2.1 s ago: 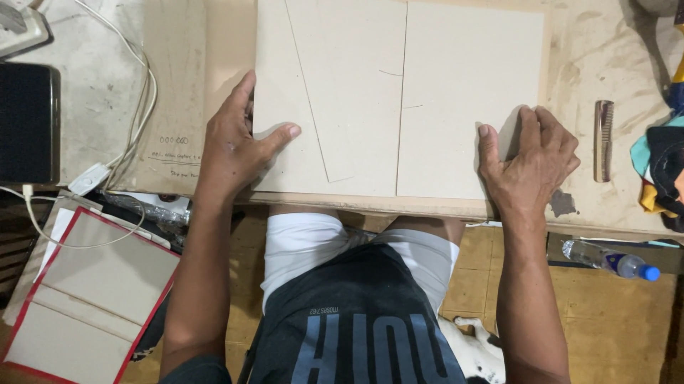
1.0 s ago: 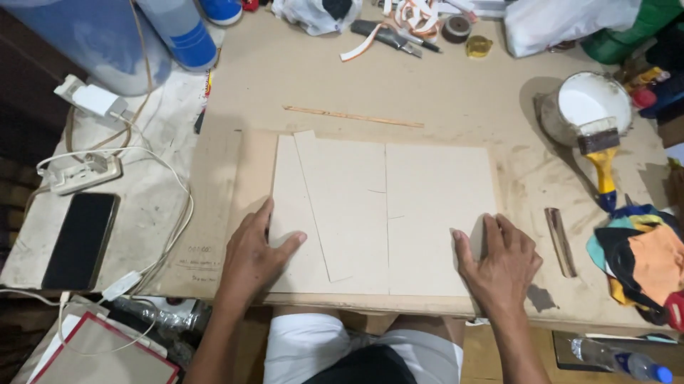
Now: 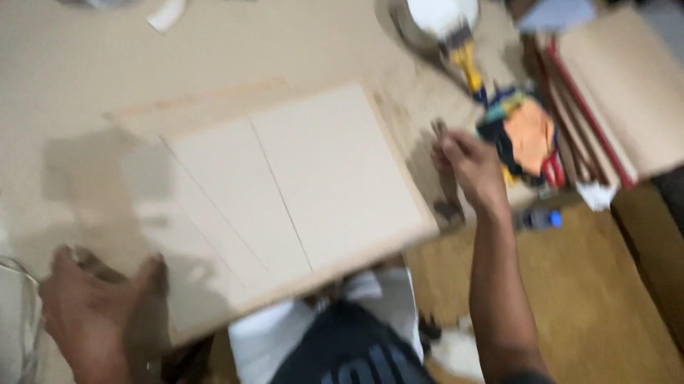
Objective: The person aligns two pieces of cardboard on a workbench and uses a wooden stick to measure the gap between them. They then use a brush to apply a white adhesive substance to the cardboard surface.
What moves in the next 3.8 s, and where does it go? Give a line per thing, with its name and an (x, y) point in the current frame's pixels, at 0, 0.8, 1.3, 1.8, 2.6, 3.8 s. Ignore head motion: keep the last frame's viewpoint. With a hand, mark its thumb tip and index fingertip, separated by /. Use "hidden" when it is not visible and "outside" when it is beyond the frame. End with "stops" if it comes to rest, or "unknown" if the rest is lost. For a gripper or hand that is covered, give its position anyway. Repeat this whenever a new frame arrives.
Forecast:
paintbrush with yellow and blue handle: (466, 62) (464, 47) (473, 16) outside outside (254, 135)
left hand: (158, 257)/(90, 263) (98, 239)/(43, 231) (314, 284)/(301, 247) (314, 280)/(303, 244) (297, 277)/(305, 253) (303, 268)/(304, 248)
right hand: (445, 136)/(437, 135) (483, 44)/(470, 52) unknown

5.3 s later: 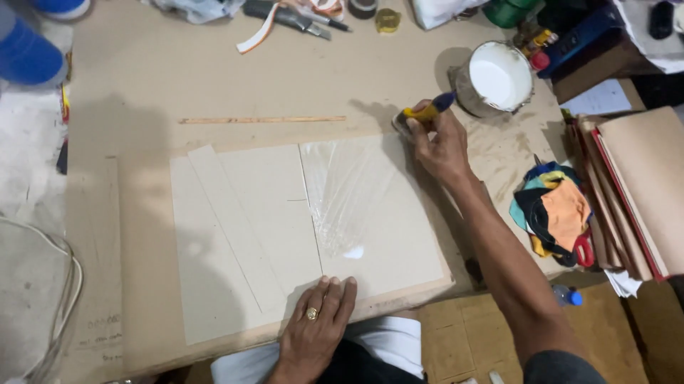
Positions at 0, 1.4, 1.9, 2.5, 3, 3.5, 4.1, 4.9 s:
paintbrush with yellow and blue handle: (421, 115) (356, 266) (356, 269) (341, 262) (382, 259) (363, 184) (403, 205) (430, 301)
left hand: (340, 303)/(352, 282) (159, 247)/(139, 224) (268, 216)/(271, 198) (302, 210)/(317, 206) (293, 209)/(312, 212) (298, 210)/(314, 207) (329, 246)/(313, 209) (333, 259)/(312, 208)
right hand: (416, 126)/(415, 117) (351, 273)/(346, 264) (350, 275)/(344, 266) (346, 270)/(334, 264) (373, 254)/(372, 257) (355, 193)/(354, 190) (394, 212)/(390, 215) (419, 292)/(414, 293)

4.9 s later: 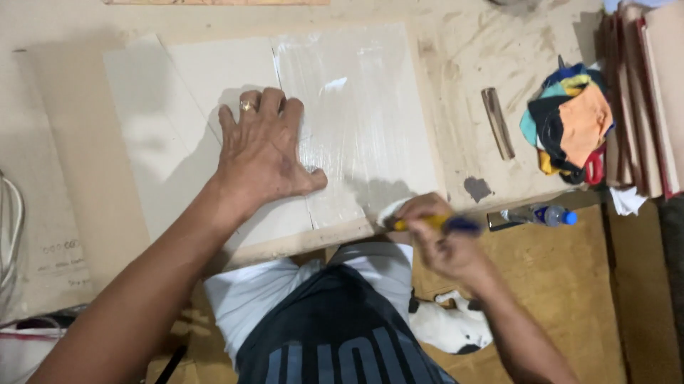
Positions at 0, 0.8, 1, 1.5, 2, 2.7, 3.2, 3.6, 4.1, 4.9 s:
paintbrush with yellow and blue handle: (425, 223) (421, 96) (407, 3) (488, 167) (424, 193) (457, 193) (405, 115) (364, 131) (311, 36) (450, 159)
left hand: (317, 180)/(292, 120) (323, 191)/(293, 121) (324, 189)/(297, 120) (326, 192)/(292, 113) (322, 195)/(293, 119) (327, 191)/(292, 120) (322, 196)/(296, 121) (311, 187)/(299, 119) (308, 188)/(299, 120) (324, 186)/(300, 105)
right hand: (413, 213)/(407, 215) (396, 104)/(396, 104) (387, 21)/(388, 15) (459, 177)/(457, 170) (416, 193)/(411, 182) (446, 195)/(437, 183) (398, 127)/(392, 120) (349, 136)/(343, 128) (304, 59)/(305, 49) (439, 179)/(435, 167)

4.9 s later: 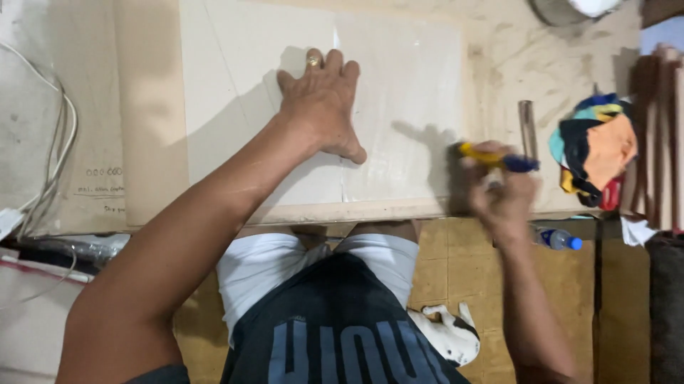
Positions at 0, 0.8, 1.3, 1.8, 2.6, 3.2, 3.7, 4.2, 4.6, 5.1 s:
paintbrush with yellow and blue handle: (486, 157) (576, 141) outside (533, 14) (337, 102) outside outside (442, 108) (431, 112) (224, 59)
narrow cardboard strip: (249, 85) (249, 85) (254, 117) (255, 144) (241, 155) (243, 143) (226, 154) (162, 164) (204, 148) (197, 145)
left hand: (360, 163)/(351, 83) (321, 183)/(273, 129) (264, 205)/(234, 172) (237, 227)/(246, 237) (242, 232)/(253, 237) (239, 230)/(251, 245) (217, 247)/(216, 252) outside (172, 19)/outside (244, 223)/(219, 220)
right hand: (472, 175)/(470, 163) (567, 137)/(558, 141) outside unknown

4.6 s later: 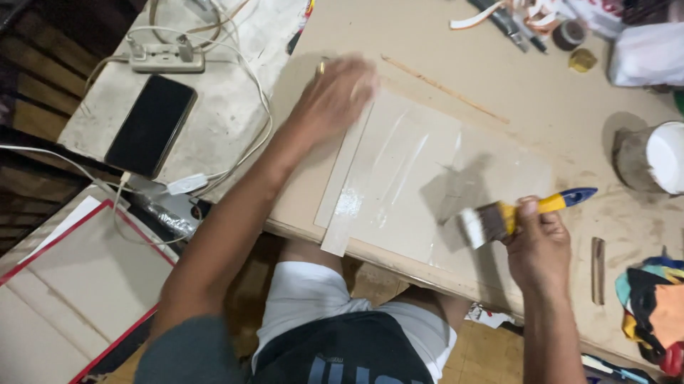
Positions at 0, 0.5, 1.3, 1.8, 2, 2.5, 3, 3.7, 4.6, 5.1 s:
paintbrush with yellow and blue handle: (526, 211) (386, 124) (488, 90) (555, 178) (560, 190) (583, 199) (507, 206) (630, 212) outside outside
narrow cardboard strip: (354, 176) (270, 138) stops
left hand: (374, 91)/(372, 80) (352, 242)/(334, 233) (353, 227)/(342, 219) (210, 139)/(225, 122) (174, 129)/(166, 101) (178, 139)/(149, 112) (319, 256)/(324, 256) (223, 216)/(227, 212) (329, 235)/(322, 216) (330, 259)/(324, 235)
right hand: (526, 204)/(522, 205) (385, 131)/(376, 131) (469, 92)/(481, 86) (557, 175)/(554, 173) (562, 189)/(555, 183) (566, 196)/(582, 188) (483, 213)/(495, 197) (624, 203)/(633, 194) outside outside

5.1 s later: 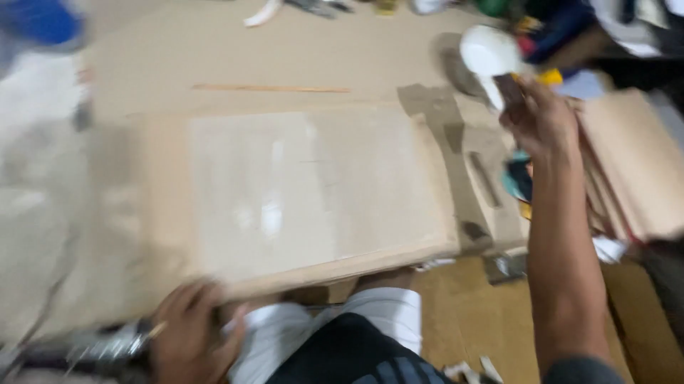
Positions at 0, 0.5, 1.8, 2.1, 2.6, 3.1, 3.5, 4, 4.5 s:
paintbrush with yellow and blue handle: (528, 85) (226, 216) (252, 117) (268, 93) (283, 91) (297, 170) (324, 207) (300, 151) (224, 219)
left hand: (243, 308)/(223, 291) (256, 300)/(225, 268) (275, 307)/(254, 261) (263, 307)/(262, 266) (261, 299)/(261, 264) (276, 303)/(267, 267) (278, 296)/(262, 262) (276, 295)/(262, 261) (271, 292)/(263, 263)
right hand: (521, 78)/(517, 78) (228, 226)/(222, 224) (253, 129)/(246, 125) (267, 107)/(265, 93) (281, 100)/(277, 85) (290, 188)/(282, 186) (319, 220)/(303, 220) (296, 159)/(291, 164) (223, 229)/(222, 229)

